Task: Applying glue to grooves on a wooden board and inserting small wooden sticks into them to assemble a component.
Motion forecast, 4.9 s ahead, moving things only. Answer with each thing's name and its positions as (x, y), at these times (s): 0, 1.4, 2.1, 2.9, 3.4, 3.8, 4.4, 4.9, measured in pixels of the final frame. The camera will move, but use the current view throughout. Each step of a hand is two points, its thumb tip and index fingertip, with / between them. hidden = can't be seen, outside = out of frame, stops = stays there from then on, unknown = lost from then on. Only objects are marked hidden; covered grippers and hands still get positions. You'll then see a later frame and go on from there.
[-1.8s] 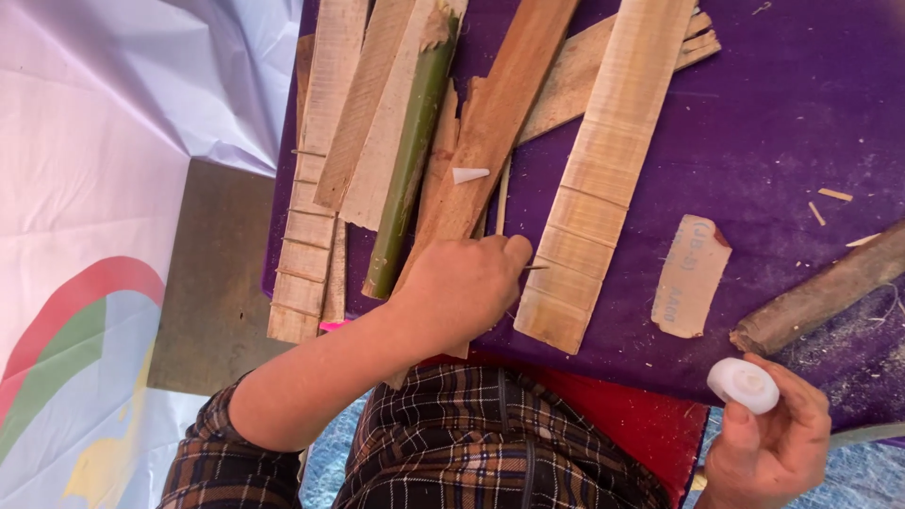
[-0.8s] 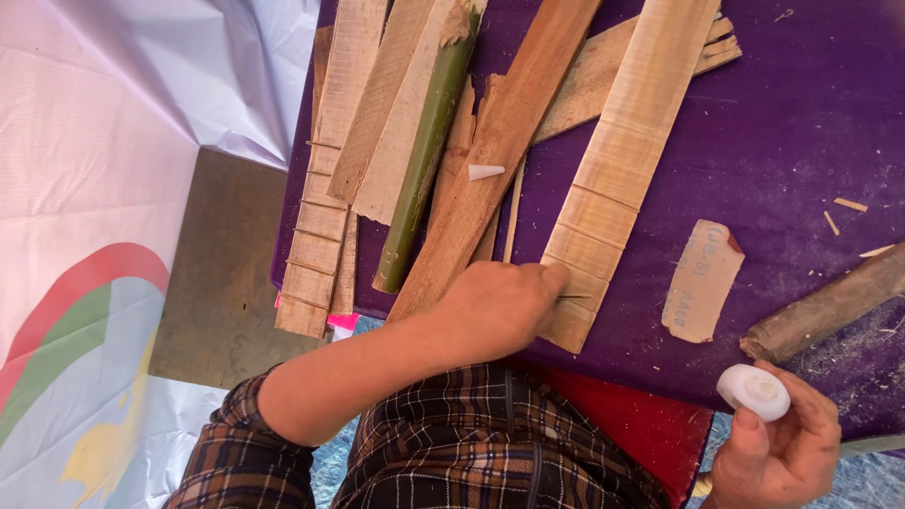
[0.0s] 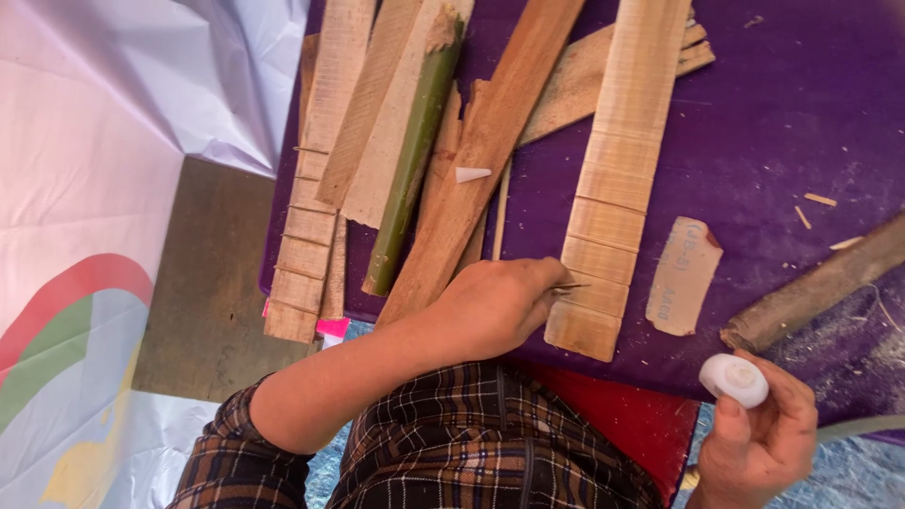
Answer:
white plastic glue bottle: (735, 382) (734, 380) (733, 381) (713, 379) (680, 350) (663, 341) (624, 327) (625, 326)
small thin wooden stick: (568, 286) (576, 302) (547, 297) (574, 302) (510, 311) stops
left hand: (546, 299)/(558, 288) (558, 298)/(552, 296) (538, 290)/(525, 286) (559, 309)/(579, 303) (509, 316)/(515, 314) (502, 310)/(506, 307) stops
right hand: (732, 395)/(764, 371) (729, 394)/(759, 372) (729, 394)/(759, 373) (704, 388)/(741, 374) (681, 362)/(703, 337) (667, 354)/(684, 328) (639, 336)/(641, 314) (640, 336)/(636, 314)

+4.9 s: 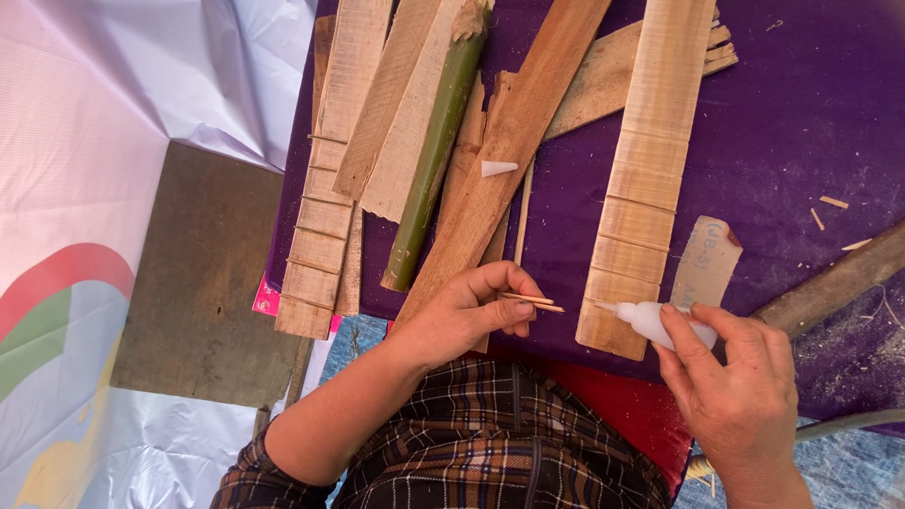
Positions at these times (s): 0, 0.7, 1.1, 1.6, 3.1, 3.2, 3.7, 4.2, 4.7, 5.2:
white plastic glue bottle: (658, 322) (706, 339) (726, 350) (788, 302) (782, 250) stops
small thin wooden stick: (536, 305) (540, 308) (576, 304) (631, 309) (621, 312) stops
small thin wooden stick: (526, 297) (528, 299) (568, 310) hidden (575, 282) (574, 281) stops
left hand: (530, 306)/(535, 304) (535, 311)/(536, 307) (571, 314)/(570, 311) (613, 310)/(619, 304) (585, 303)/(567, 290) (588, 306)/(570, 289) (581, 296)/(563, 290) (580, 295)/(562, 290) (576, 297)/(563, 292) (577, 302)/(566, 292)
right hand: (668, 332)/(667, 310) (713, 349)/(714, 325) (734, 362)/(754, 336) (785, 319)/(825, 298) (648, 317)/(660, 319) (645, 314)/(659, 317) (648, 307)/(658, 315) (628, 302)/(646, 301) (634, 310)/(652, 306) (635, 314)/(640, 318)

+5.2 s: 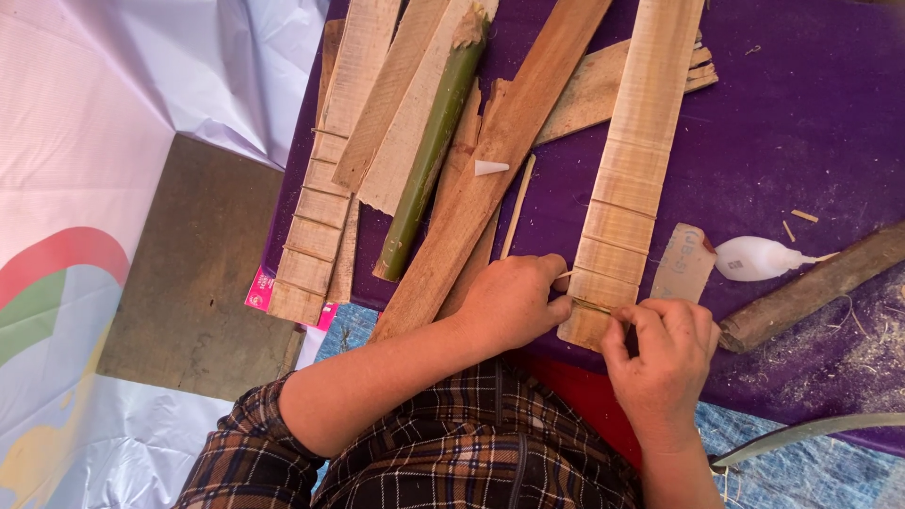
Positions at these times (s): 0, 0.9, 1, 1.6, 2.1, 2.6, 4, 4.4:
right hand: (616, 315)/(620, 318) (621, 309)/(619, 307) (628, 310)/(633, 303) (639, 318)/(641, 311) (626, 313)/(641, 321) (625, 312)/(642, 317) (561, 315)/(588, 319) (579, 309)/(588, 312)

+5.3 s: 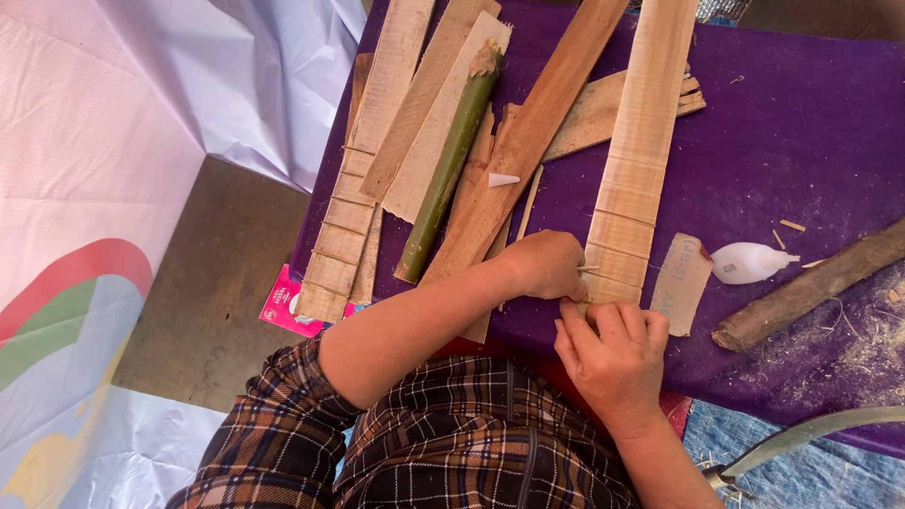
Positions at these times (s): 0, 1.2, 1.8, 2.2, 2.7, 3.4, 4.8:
small thin wooden stick: (585, 269) (584, 268) (585, 271) (579, 273) (560, 264) (561, 306) (542, 309)
left hand: (576, 296)/(560, 289) (579, 295)/(558, 289) (578, 291)/(569, 289) (578, 290)/(566, 288) (571, 279)/(547, 286) (568, 322)/(567, 291) (534, 313)/(553, 303)
right hand: (562, 314)/(564, 308) (684, 347)/(706, 347) (632, 309)/(643, 322) (636, 311)/(646, 322) (726, 309)/(733, 311) (636, 327)/(643, 314) (721, 273)/(752, 260)

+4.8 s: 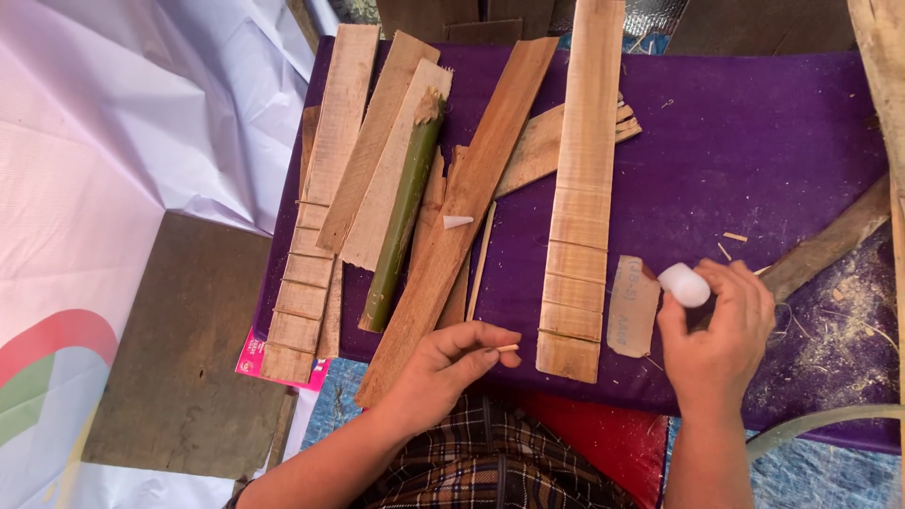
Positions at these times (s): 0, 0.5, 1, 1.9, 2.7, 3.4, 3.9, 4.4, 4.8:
white plastic glue bottle: (684, 284) (607, 316) (606, 307) (601, 306) (611, 312) (626, 319) (605, 309) (602, 310) (611, 315)
small thin wooden stick: (505, 348) (445, 324) stops
left hand: (497, 354)/(516, 341) (435, 327)/(455, 316) stops
right hand: (673, 291)/(699, 277) (619, 327)/(604, 294) (613, 318)/(598, 290) (610, 318)/(592, 286) (621, 321)/(602, 292) (643, 333)/(622, 301) (618, 321)/(599, 293) (621, 320)/(597, 296) (627, 328)/(606, 300)

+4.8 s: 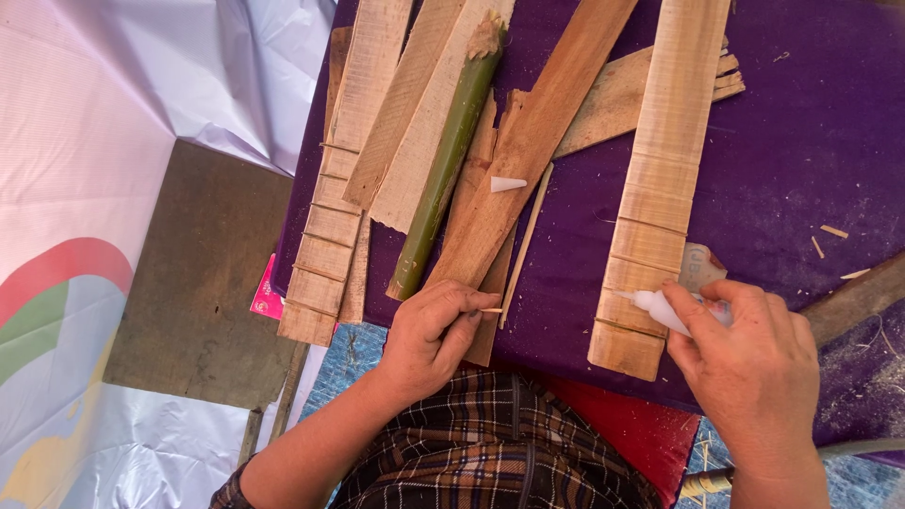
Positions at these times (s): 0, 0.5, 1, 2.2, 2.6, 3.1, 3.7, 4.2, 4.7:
white plastic glue bottle: (673, 310) (691, 314) (722, 324) (684, 313) (680, 310) (694, 318) (676, 312) (695, 321) (721, 330)
right hand: (691, 327)/(672, 293) (701, 335)/(687, 295) (741, 343)/(721, 303) (701, 331)/(684, 296) (705, 330)/(681, 298) (709, 341)/(695, 300) (695, 334)/(679, 298) (705, 343)/(696, 307) (739, 353)/(726, 310)

